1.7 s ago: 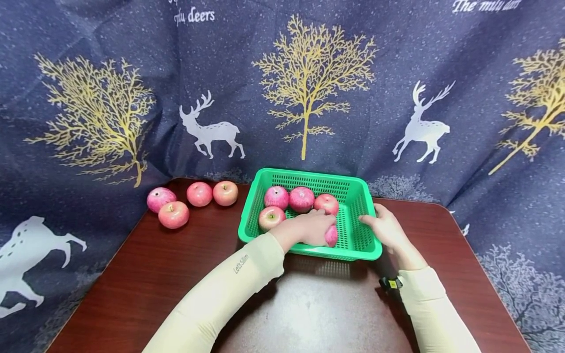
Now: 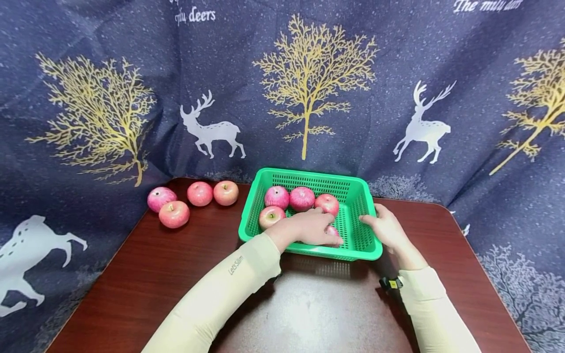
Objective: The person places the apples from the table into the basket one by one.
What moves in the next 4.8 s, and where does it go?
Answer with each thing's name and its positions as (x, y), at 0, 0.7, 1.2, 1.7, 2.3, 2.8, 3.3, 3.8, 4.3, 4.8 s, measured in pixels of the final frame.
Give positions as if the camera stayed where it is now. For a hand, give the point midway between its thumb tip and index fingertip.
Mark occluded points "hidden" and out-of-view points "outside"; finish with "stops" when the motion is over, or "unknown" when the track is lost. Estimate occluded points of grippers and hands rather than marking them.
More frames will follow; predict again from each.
left hand: (337, 235) (334, 210) (313, 187) (281, 174) (242, 168) (215, 172) (198, 177) (193, 186) (188, 197) (186, 202)

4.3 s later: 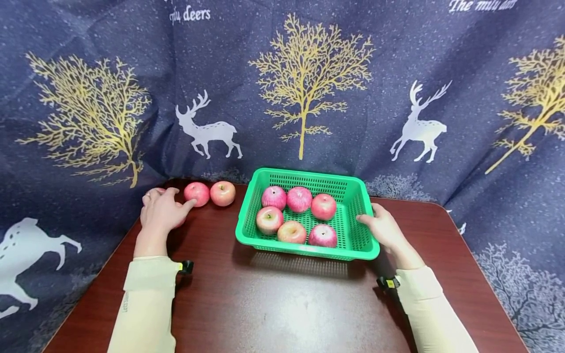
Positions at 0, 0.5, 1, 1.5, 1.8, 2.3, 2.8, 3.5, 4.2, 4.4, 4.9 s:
red-orange apple: (169, 215) (169, 215) (169, 215) (174, 213) (174, 213) (175, 212) (178, 209) (184, 200) (194, 192) (197, 190) (213, 186)
left hand: (184, 198) (182, 203) (182, 209) (183, 213) (182, 213) (183, 213) (188, 203) (191, 191) (197, 180) (201, 178) (217, 173)

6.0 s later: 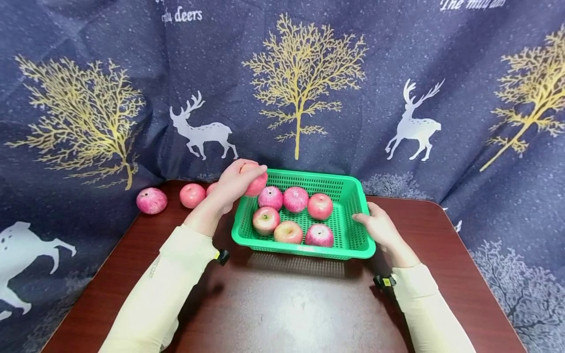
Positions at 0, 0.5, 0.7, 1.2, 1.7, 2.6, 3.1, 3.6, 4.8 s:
red-orange apple: (252, 178) (274, 185) (280, 188) (294, 197) (303, 206) (307, 212) (308, 216) stops
left hand: (261, 167) (284, 176) (290, 180) (303, 192) (315, 208) (320, 214) (323, 214) (323, 217) (316, 211)

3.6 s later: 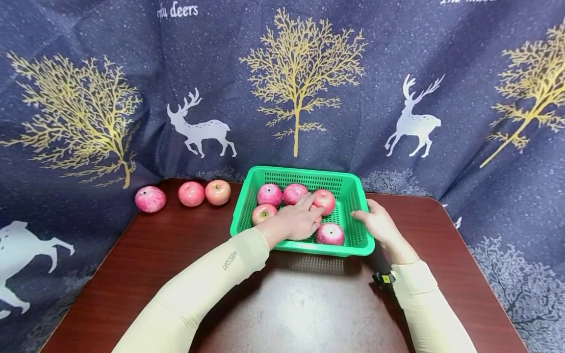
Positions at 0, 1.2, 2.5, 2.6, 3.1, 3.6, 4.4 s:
left hand: (322, 215) (315, 209) (248, 163) (243, 162) (226, 164) (223, 173) (227, 184)

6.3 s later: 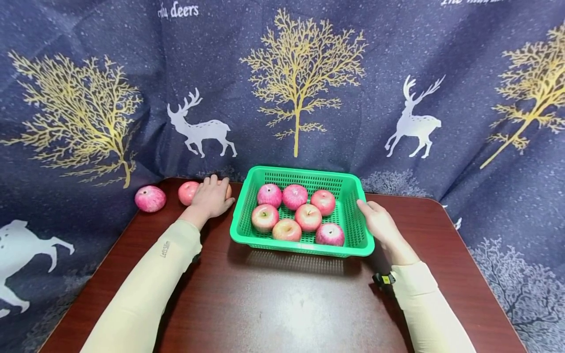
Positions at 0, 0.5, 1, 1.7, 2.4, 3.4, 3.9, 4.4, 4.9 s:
yellowish-red apple: (221, 191) (223, 190) (222, 180) (238, 158) (281, 157) (316, 179) (329, 185) (336, 190) (339, 197)
left hand: (228, 190) (231, 188) (230, 174) (245, 150) (290, 150) (328, 176) (339, 182) (347, 188) (350, 199)

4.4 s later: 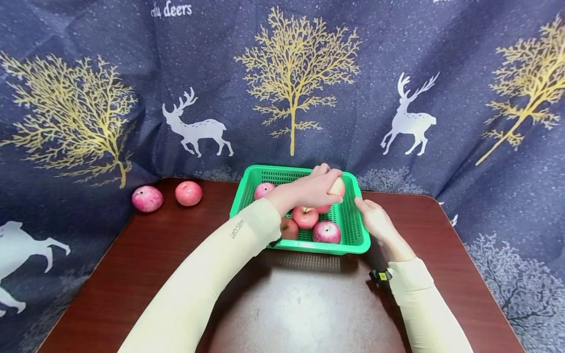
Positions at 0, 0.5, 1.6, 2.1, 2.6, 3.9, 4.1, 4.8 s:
yellowish-red apple: (332, 188) (335, 195) (335, 205) (337, 207) stops
left hand: (343, 186) (346, 197) (343, 211) (345, 212) (341, 213) (293, 164) (282, 157) (247, 148)

